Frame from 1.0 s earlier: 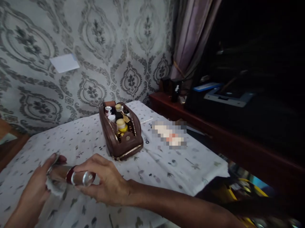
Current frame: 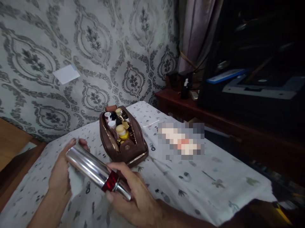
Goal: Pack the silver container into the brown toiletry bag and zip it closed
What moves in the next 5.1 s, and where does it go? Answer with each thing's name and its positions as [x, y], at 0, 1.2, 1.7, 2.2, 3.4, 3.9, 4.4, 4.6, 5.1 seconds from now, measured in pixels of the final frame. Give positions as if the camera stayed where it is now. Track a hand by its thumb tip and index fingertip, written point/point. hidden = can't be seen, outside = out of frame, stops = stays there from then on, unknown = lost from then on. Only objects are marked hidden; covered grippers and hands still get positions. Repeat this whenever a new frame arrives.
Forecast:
silver container with red band: [98, 172] [119, 136] [115, 131] [119, 116] [122, 123] [107, 111] [117, 124] [122, 129] [113, 133]
white wipe: [75, 181] [99, 142] [98, 143] [99, 140] [107, 135] [99, 130] [99, 134] [96, 136] [95, 136]
left hand: [77, 137]/[86, 143] [102, 139]/[105, 132] [100, 141]/[104, 132] [103, 138]/[102, 126] [112, 132]/[111, 120] [109, 128]/[110, 120] [104, 130]/[107, 129] [102, 133]/[104, 133] [99, 134]/[104, 131]
right hand: [107, 199]/[104, 172] [120, 139]/[117, 133] [115, 135]/[113, 130] [119, 119]/[120, 114] [108, 135]/[110, 119] [103, 128]/[107, 114] [123, 130]/[124, 123] [131, 134]/[133, 130] [109, 137]/[113, 131]

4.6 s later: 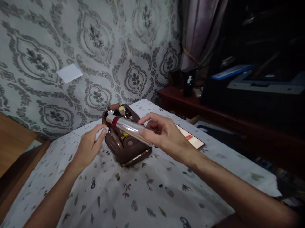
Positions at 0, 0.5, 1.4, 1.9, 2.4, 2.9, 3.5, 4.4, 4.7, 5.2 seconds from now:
silver container with red band: [128, 126] [116, 130] [114, 132] [115, 133] [115, 133] [115, 134] [117, 136] [115, 139] stops
white wipe: [102, 132] [101, 133] [98, 136] [97, 136] [96, 136] [97, 135] [102, 134] [106, 123] [105, 113] [110, 115]
left hand: [108, 130]/[109, 130] [104, 130]/[109, 128] [102, 132]/[108, 128] [101, 132]/[107, 129] [102, 132]/[106, 130] [103, 131]/[107, 130] [106, 131]/[106, 121] [107, 118]/[107, 113] [107, 111]/[110, 107] [112, 115]/[117, 108]
right hand: [137, 130]/[139, 126] [115, 133]/[118, 128] [116, 142]/[114, 136] [115, 141]/[114, 134] [114, 143]/[116, 136] [119, 144]/[118, 141] [126, 141]/[122, 143] [118, 105]/[116, 113] [118, 105]/[118, 107] [119, 109]/[117, 107]

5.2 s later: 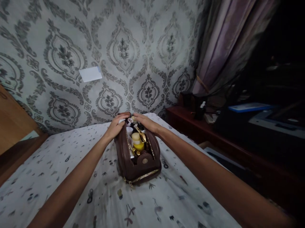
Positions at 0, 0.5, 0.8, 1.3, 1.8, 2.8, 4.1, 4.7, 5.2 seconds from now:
white wipe: [121, 121] [121, 120] [115, 125] [120, 136] [88, 145] [99, 157] hidden hidden hidden
left hand: [124, 122]/[129, 116] [124, 120]/[129, 114] [120, 121]/[122, 114] [123, 129]/[124, 122] [96, 142]/[93, 135] [99, 158]/[101, 153] [123, 113]/[122, 111] [124, 110]/[121, 103] [125, 112]/[126, 110]
right hand: [132, 117]/[129, 115] [129, 118]/[127, 118] [133, 115]/[131, 114] [137, 119]/[136, 116] [145, 142]/[147, 127] [162, 150]/[154, 145] [126, 106]/[126, 107] [127, 106]/[127, 103] unknown

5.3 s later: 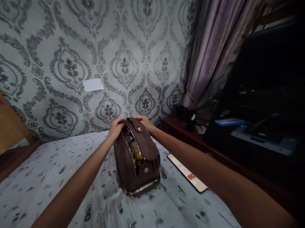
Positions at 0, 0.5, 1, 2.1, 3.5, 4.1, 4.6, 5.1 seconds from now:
brown toiletry bag: [137, 158] [137, 157] [139, 160] [141, 162] [142, 162] [143, 163] [143, 163] [138, 162]
left hand: [126, 124]/[127, 121] [123, 131]/[125, 127] [134, 157]/[135, 145] [136, 156]/[135, 147] [144, 165]/[144, 163] [147, 179]/[150, 174] [144, 180]/[153, 172] [124, 139]/[122, 132]
right hand: [130, 122]/[131, 122] [139, 126]/[136, 124] [143, 136]/[138, 130] [149, 164]/[146, 168] [147, 162]/[146, 169] [145, 163]/[147, 172] [155, 162]/[151, 167] [141, 132]/[136, 129]

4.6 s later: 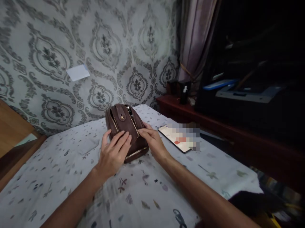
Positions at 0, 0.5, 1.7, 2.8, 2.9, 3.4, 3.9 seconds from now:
left hand: [128, 145]/[135, 138] [111, 117]/[111, 112] [117, 110]/[120, 108] [113, 105]/[117, 109] [117, 106]/[122, 108] [117, 107]/[121, 108] [108, 104]/[112, 102]
right hand: [138, 130]/[135, 135] [128, 109]/[124, 107] [125, 107]/[124, 108] [126, 107]/[125, 110] [126, 107]/[125, 110] [124, 110]/[122, 114] [122, 110]/[122, 113]

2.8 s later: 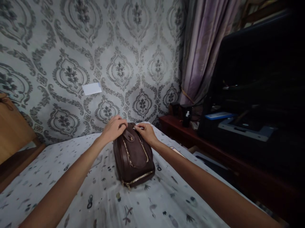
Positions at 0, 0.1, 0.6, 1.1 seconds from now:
left hand: [124, 125]/[127, 128] [127, 125]/[131, 127] [126, 125]/[130, 127] [118, 121]/[121, 119]

